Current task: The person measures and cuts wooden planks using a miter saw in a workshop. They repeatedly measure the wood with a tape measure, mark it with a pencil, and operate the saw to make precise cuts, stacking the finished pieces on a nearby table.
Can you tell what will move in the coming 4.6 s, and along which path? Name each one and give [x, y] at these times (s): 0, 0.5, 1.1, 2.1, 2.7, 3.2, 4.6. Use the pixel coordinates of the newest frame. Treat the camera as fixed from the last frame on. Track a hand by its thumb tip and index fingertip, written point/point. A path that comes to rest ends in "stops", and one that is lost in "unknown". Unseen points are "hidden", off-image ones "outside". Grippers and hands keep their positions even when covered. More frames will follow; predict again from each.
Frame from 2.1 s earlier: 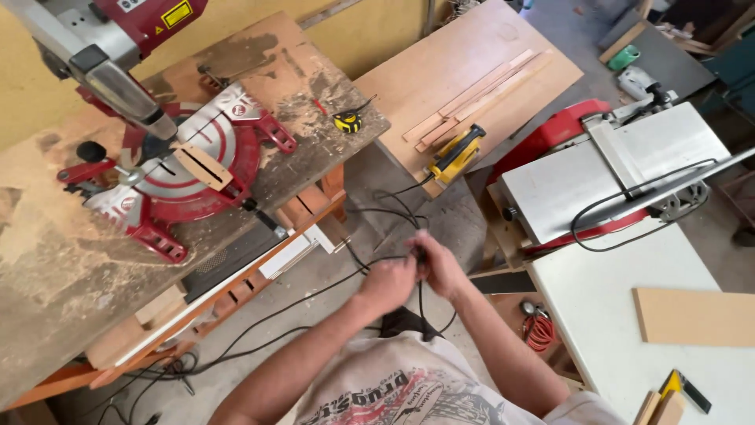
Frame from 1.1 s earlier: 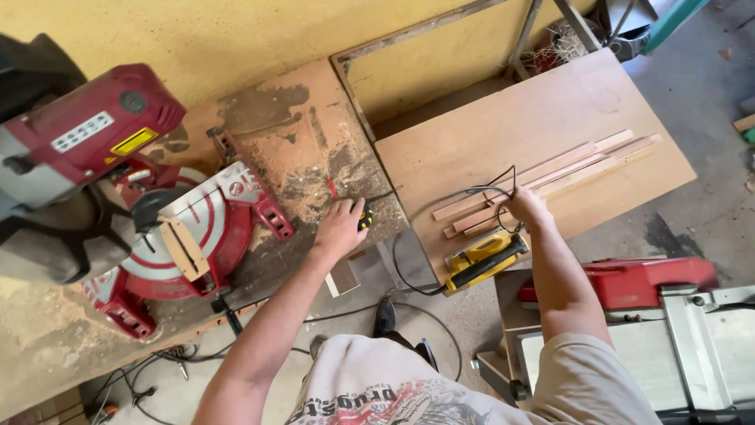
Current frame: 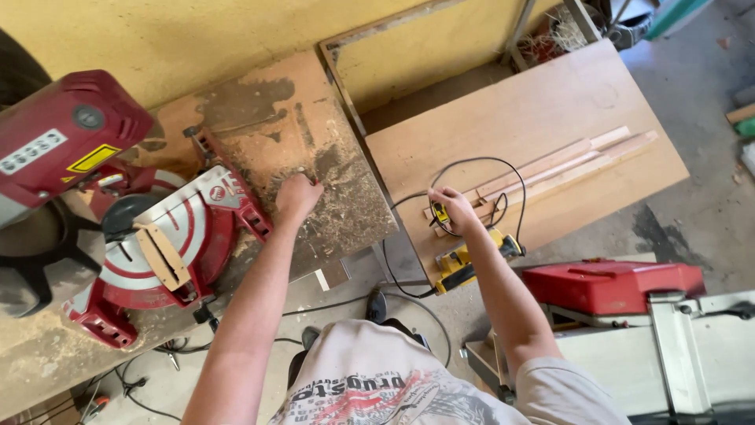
yellow and black tape measure: [440, 214] hidden hidden [305, 314] hidden hidden hidden
red pencil: [316, 181] [423, 210] [427, 164] hidden hidden hidden hidden
left hand: [322, 189]/[316, 196] [423, 208]/[420, 205] [362, 294]/[363, 293] outside/[110, 410] outside outside outside
right hand: [435, 191]/[439, 193] [416, 218]/[421, 211] [423, 162]/[430, 176] [139, 388]/[133, 384] outside outside outside

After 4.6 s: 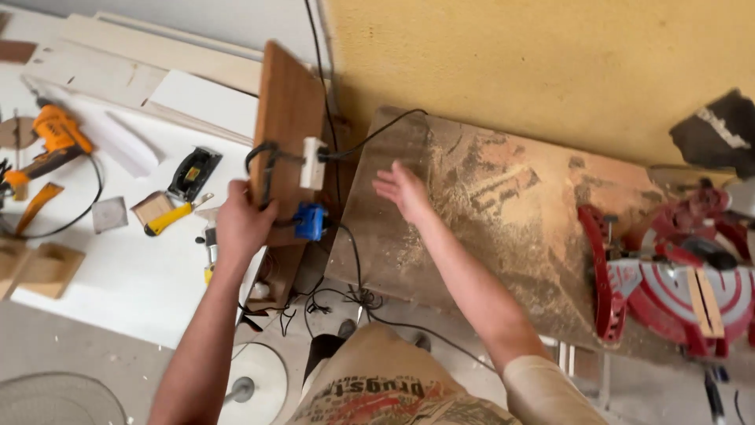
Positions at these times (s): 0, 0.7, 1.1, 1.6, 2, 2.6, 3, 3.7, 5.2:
wooden board with white and blue sockets: [289, 148] [262, 264] [272, 282] [287, 300] [209, 373] [173, 307] [159, 294] [155, 278] [155, 278]
black miter saw power cord: [372, 133] [303, 256] [316, 274] [329, 285] [343, 249] [364, 266] [350, 262] [348, 231] [533, 107]
left hand: [275, 204]/[249, 193] [251, 315]/[229, 308] [252, 336]/[231, 330] [272, 364]/[247, 358] outside [172, 348]/[159, 356] [151, 356]/[150, 361] [330, 130]/[322, 131] outside
right hand: [395, 161]/[392, 164] [303, 259]/[312, 259] [307, 286]/[319, 278] [328, 303]/[344, 291] [340, 260]/[341, 262] [362, 286]/[350, 279] [356, 301]/[339, 297] [394, 378]/[396, 350] outside

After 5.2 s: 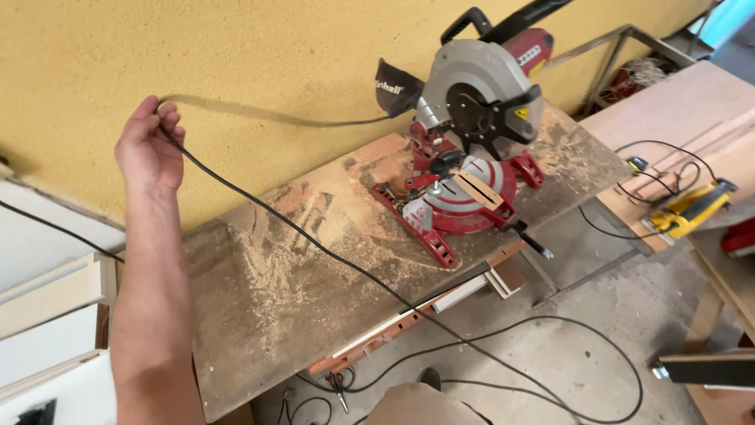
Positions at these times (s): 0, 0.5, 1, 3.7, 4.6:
black miter saw power cord: [236, 189] [441, 228] [727, 96] hidden [754, 30]
left hand: [160, 120]/[156, 101] [395, 158]/[400, 147] [635, 90]/[628, 102] unknown

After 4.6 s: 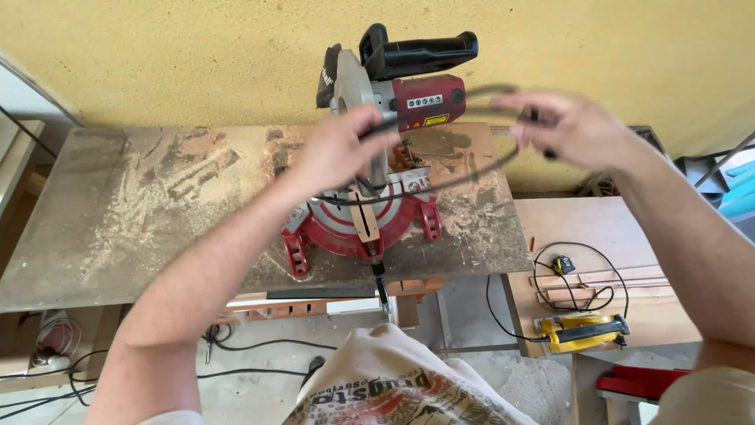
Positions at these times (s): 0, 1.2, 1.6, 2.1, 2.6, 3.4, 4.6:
black miter saw power cord: [454, 153] [334, 69] [329, 68] [324, 61] [324, 61] [324, 61] hidden
left hand: [395, 139]/[392, 145] [322, 149]/[305, 146] [301, 150]/[290, 138] [321, 216]/[322, 212] [301, 212]/[303, 202] [368, 322]/[375, 282] outside
right hand: [517, 143]/[487, 111] [446, 68]/[453, 60] [450, 82]/[465, 62] [325, 214]/[335, 194] [335, 184]/[336, 175] [381, 273]/[341, 275] outside

